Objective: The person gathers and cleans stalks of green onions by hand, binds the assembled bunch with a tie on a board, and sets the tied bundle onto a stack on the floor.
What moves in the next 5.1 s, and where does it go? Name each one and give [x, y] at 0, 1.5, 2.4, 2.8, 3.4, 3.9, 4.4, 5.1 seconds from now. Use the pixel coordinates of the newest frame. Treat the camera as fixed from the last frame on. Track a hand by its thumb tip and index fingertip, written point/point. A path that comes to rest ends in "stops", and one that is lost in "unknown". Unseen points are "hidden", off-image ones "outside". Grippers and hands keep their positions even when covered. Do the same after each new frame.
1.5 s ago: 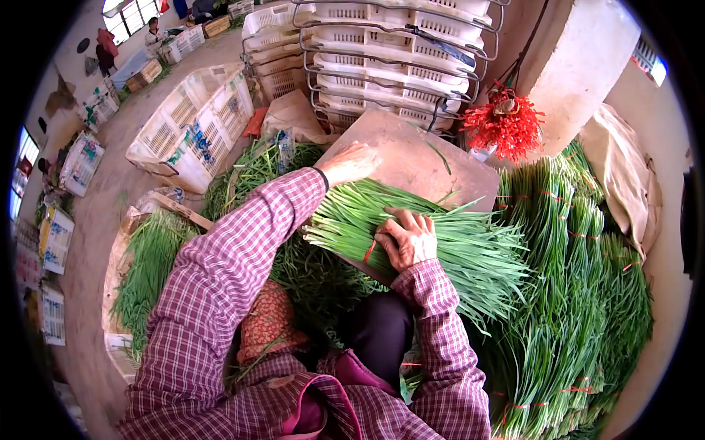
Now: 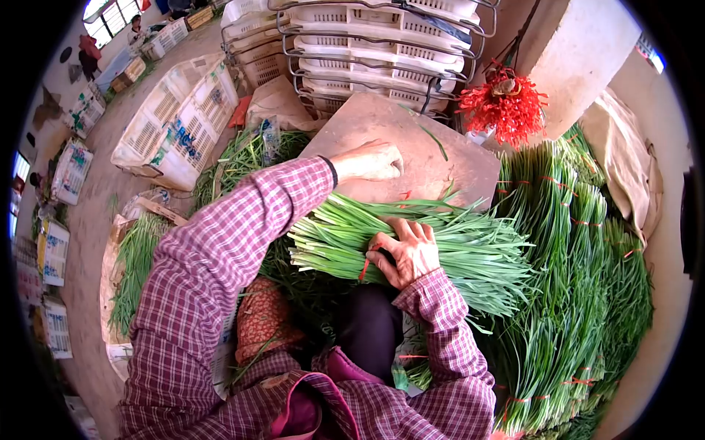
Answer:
bunch of green onions: [410, 244] [407, 258] [405, 269] [401, 267] stops
red tie strip: [365, 268] [378, 238] [391, 235] [392, 226] [390, 225] [391, 225] [396, 223] [397, 209]
left hand: [399, 175]/[399, 170] [371, 230]/[371, 229] [381, 234]/[381, 230] [384, 229]/[380, 223] [381, 225]/[378, 223] [382, 223]/[376, 222] [390, 227]/[383, 227] [388, 225]/[388, 223]
right hand: [372, 257]/[375, 245] [373, 280]/[379, 273] [406, 240]/[407, 228] [394, 231]/[398, 223] [402, 228]/[400, 220] [398, 224]/[402, 220] [413, 208]/[411, 199] [405, 188]/[397, 194]

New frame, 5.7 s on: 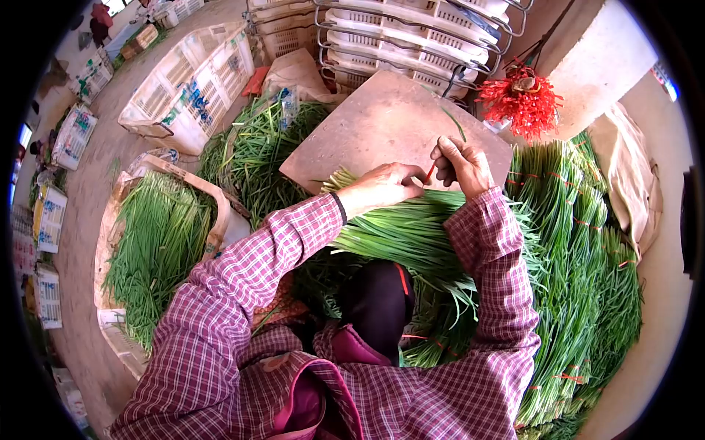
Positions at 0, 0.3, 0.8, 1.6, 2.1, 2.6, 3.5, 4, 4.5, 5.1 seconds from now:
bunch of green onions: [424, 229] [422, 232] [425, 232] [428, 230] [427, 229] [414, 233] [421, 232] [414, 240] [419, 236] [410, 237]
red tie strip: [431, 173] [429, 170] [424, 180] [423, 182] [424, 179] [425, 184] [426, 182] [416, 186] stops
left hand: [420, 191]/[421, 191] [420, 190]/[419, 194] [421, 192]/[416, 188] [416, 189]/[417, 187] [417, 185]/[419, 187] [430, 187]/[412, 192] [414, 186]/[399, 194] [413, 198]/[405, 203] [410, 187]/[416, 193] [410, 188]/[398, 198]
right hand: [441, 139]/[433, 159] [446, 135]/[437, 151] [414, 166]/[422, 164] [440, 181]/[427, 175] [426, 190]/[416, 175] [425, 193]/[420, 178] [436, 181]/[439, 173] [428, 201]/[430, 202] [424, 199]/[426, 191] [419, 191]/[421, 190]

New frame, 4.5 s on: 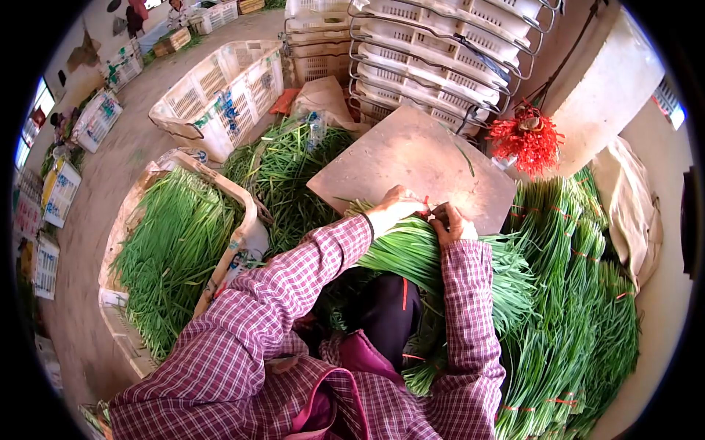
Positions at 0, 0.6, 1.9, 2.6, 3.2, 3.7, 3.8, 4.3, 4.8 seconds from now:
left hand: [423, 209]/[428, 215] [424, 209]/[412, 217] [421, 209]/[421, 207] stops

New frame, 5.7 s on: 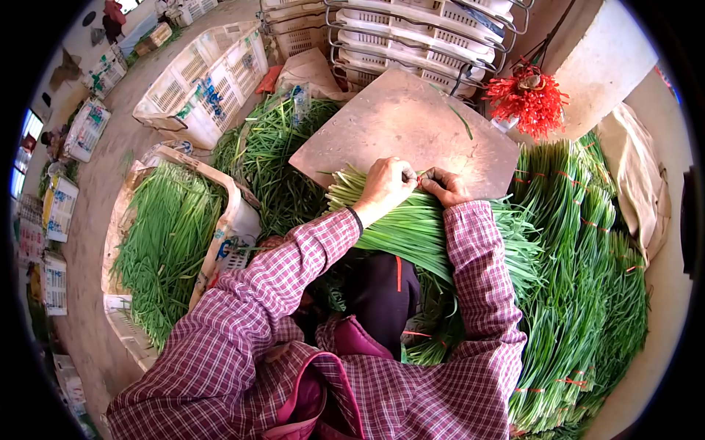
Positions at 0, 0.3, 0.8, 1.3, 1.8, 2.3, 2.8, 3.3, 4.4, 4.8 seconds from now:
right hand: [421, 182]/[418, 182] [422, 182]/[418, 180] [420, 182]/[418, 180] [418, 183]/[419, 180] [422, 184]/[427, 173] [432, 175]/[435, 163] [437, 168]/[434, 161] [429, 178]/[427, 176] [428, 181]/[432, 176] [441, 234]/[439, 227]

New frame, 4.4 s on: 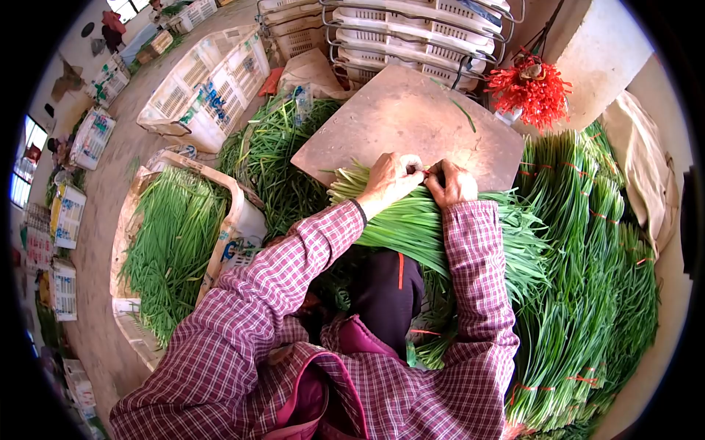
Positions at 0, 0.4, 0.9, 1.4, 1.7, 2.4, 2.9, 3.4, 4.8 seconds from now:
bunch of green onions: [427, 221] [430, 223] [430, 218] [435, 214] [434, 215] [434, 215] [434, 216] [437, 213] [345, 109]
red tie strip: [426, 174] [425, 175] [412, 221] [425, 218] [424, 219] [425, 218] [423, 211] [413, 214] [350, 217]
left hand: [422, 173]/[416, 173] [423, 175]/[415, 175] [426, 175]/[418, 175] [420, 177]/[417, 176] [421, 183]/[418, 181] [420, 222]/[424, 197] [419, 216]/[423, 191] [401, 227]/[411, 173] [298, 119]/[357, 87]
right hand: [430, 175]/[434, 171] [442, 229]/[439, 222] [414, 237]/[419, 229] [426, 195]/[438, 193] [426, 200]/[436, 197] [431, 206]/[442, 202] [422, 204]/[427, 201] [415, 197]/[418, 194] [432, 209]/[430, 206]

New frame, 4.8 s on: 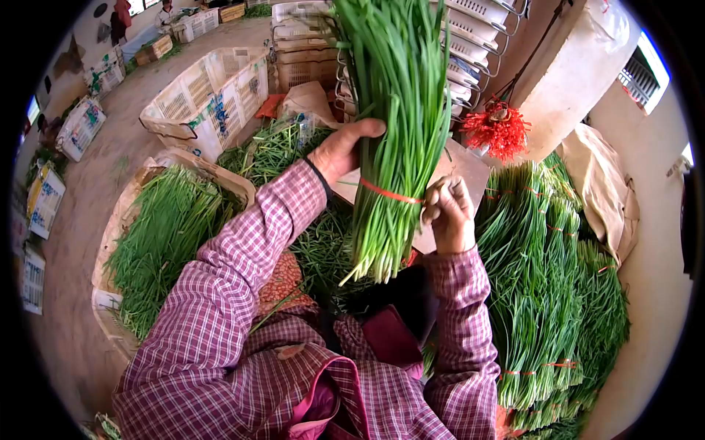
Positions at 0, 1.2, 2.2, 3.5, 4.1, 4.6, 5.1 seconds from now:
bunch of green onions: [399, 126] [450, 125] [444, 200] [442, 197] [439, 199] [442, 194] [436, 207]
red tie strip: [391, 194] [422, 175] [429, 187] [426, 185] [426, 185] [429, 200] [420, 205]
left hand: [381, 126]/[398, 116] [442, 164]/[433, 129] [398, 183]/[394, 180] [394, 184]/[386, 181] [387, 219]/[395, 165] [388, 206]/[397, 170] [383, 196]/[382, 195]
right hand: [443, 188]/[441, 187] [441, 175]/[440, 176] [434, 197]/[432, 200] [435, 191]/[435, 194] [434, 190]/[434, 194] [439, 168]/[439, 172] [422, 167]/[422, 169]

